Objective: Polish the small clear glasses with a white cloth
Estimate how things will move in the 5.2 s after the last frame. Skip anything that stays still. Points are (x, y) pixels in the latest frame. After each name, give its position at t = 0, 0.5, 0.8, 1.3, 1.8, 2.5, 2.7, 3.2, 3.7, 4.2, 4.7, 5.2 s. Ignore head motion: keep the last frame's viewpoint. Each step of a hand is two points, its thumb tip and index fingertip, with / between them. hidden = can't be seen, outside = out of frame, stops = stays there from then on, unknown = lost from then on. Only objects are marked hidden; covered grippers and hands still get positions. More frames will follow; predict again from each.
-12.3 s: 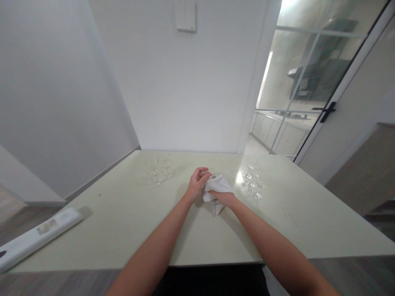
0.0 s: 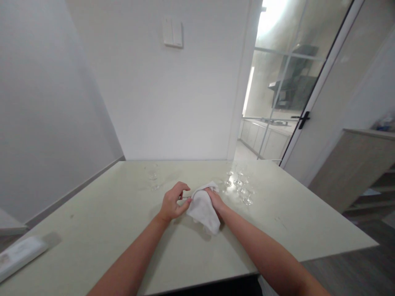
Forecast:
white cloth: hidden (206, 208) (205, 209) (201, 210) (200, 220) (204, 219) (203, 219) (206, 220) (206, 221) (206, 221) (208, 205) (208, 196)
small clear stemmed glass: (192, 198) (194, 195) (195, 189) (193, 192) (194, 199) (197, 200) (197, 198) (197, 199) (197, 199) (198, 201) (199, 191) (198, 197)
left hand: (191, 199)/(190, 193) (187, 193)/(186, 188) (184, 184)/(185, 190) (186, 188)/(188, 187) (187, 186)/(188, 189) (188, 187)/(189, 189) (187, 187)/(188, 188) (187, 191)/(189, 191) (188, 194)/(186, 194) (187, 190)/(186, 192) (192, 190)/(189, 190) (201, 202)/(197, 198)

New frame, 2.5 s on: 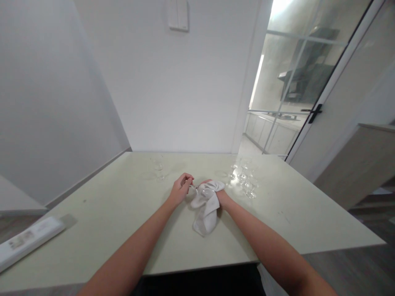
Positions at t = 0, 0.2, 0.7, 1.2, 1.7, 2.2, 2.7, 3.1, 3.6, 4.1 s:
white cloth: (207, 210) (206, 209) (208, 211) (209, 211) (209, 212) (211, 196) (211, 188) (214, 189) (210, 194) (209, 193)
small clear stemmed glass: (201, 192) (200, 190) (201, 190) (201, 190) (201, 192) (202, 182) (201, 188) (201, 184) stops
left hand: (192, 179)/(193, 181) (191, 178)/(192, 180) (190, 182)/(192, 183) (192, 185)/(190, 185) (191, 181)/(190, 183) (196, 182)/(192, 181) (204, 193)/(200, 189) (197, 185)/(195, 186) (201, 189)/(199, 172) (198, 187)/(199, 172)
right hand: (202, 189)/(202, 187) (203, 186)/(201, 188) (201, 190)/(202, 195) (200, 193)/(201, 195) (201, 194)/(201, 195) (214, 177)/(208, 181) (206, 181)/(207, 180) (205, 184)/(207, 182) (200, 198)/(200, 194) (199, 196)/(201, 193)

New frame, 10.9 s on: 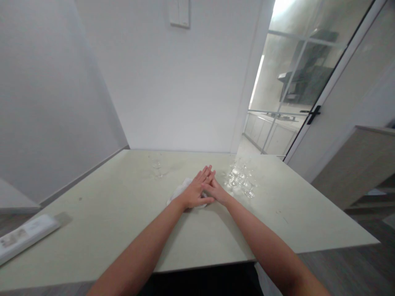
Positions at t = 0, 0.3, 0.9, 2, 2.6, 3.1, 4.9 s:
white cloth: (182, 193) (182, 193) (182, 193) (196, 200) (202, 178) (216, 174) hidden
small clear stemmed glass: (157, 167) (157, 167) (157, 167) (157, 167) (157, 167) (157, 167) (201, 178)
left hand: (215, 202)/(216, 173) (220, 213)/(222, 177) (218, 217)/(219, 182) (204, 177)/(205, 176) (190, 168)/(193, 174) (212, 190)/(215, 187) (201, 182)/(201, 173)
right hand: (201, 185)/(206, 167) (204, 181)/(202, 173) (202, 185)/(199, 176) (199, 198)/(198, 195) (216, 175)/(216, 171) (210, 184)/(207, 184) unknown

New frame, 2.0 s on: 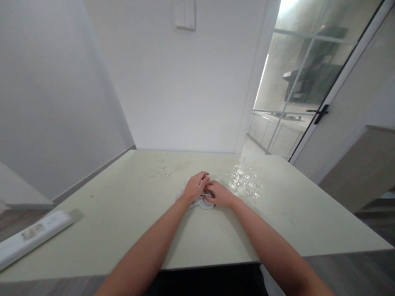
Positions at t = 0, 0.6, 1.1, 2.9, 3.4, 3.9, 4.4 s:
white cloth: (201, 200) (207, 178) (220, 174) hidden (213, 186) (209, 199) (209, 199)
small clear stemmed glass: (164, 166) (164, 166) (164, 166) (206, 178) (200, 183) (202, 186) (203, 187)
left hand: (208, 178)/(210, 176) (195, 168)/(197, 174) (217, 190)/(219, 187) (205, 182)/(205, 173) (195, 171)/(195, 180) (196, 172)/(195, 181) (198, 174)/(195, 182)
right hand: (203, 198)/(203, 194) (221, 175)/(220, 171) (214, 184)/(212, 185) unknown

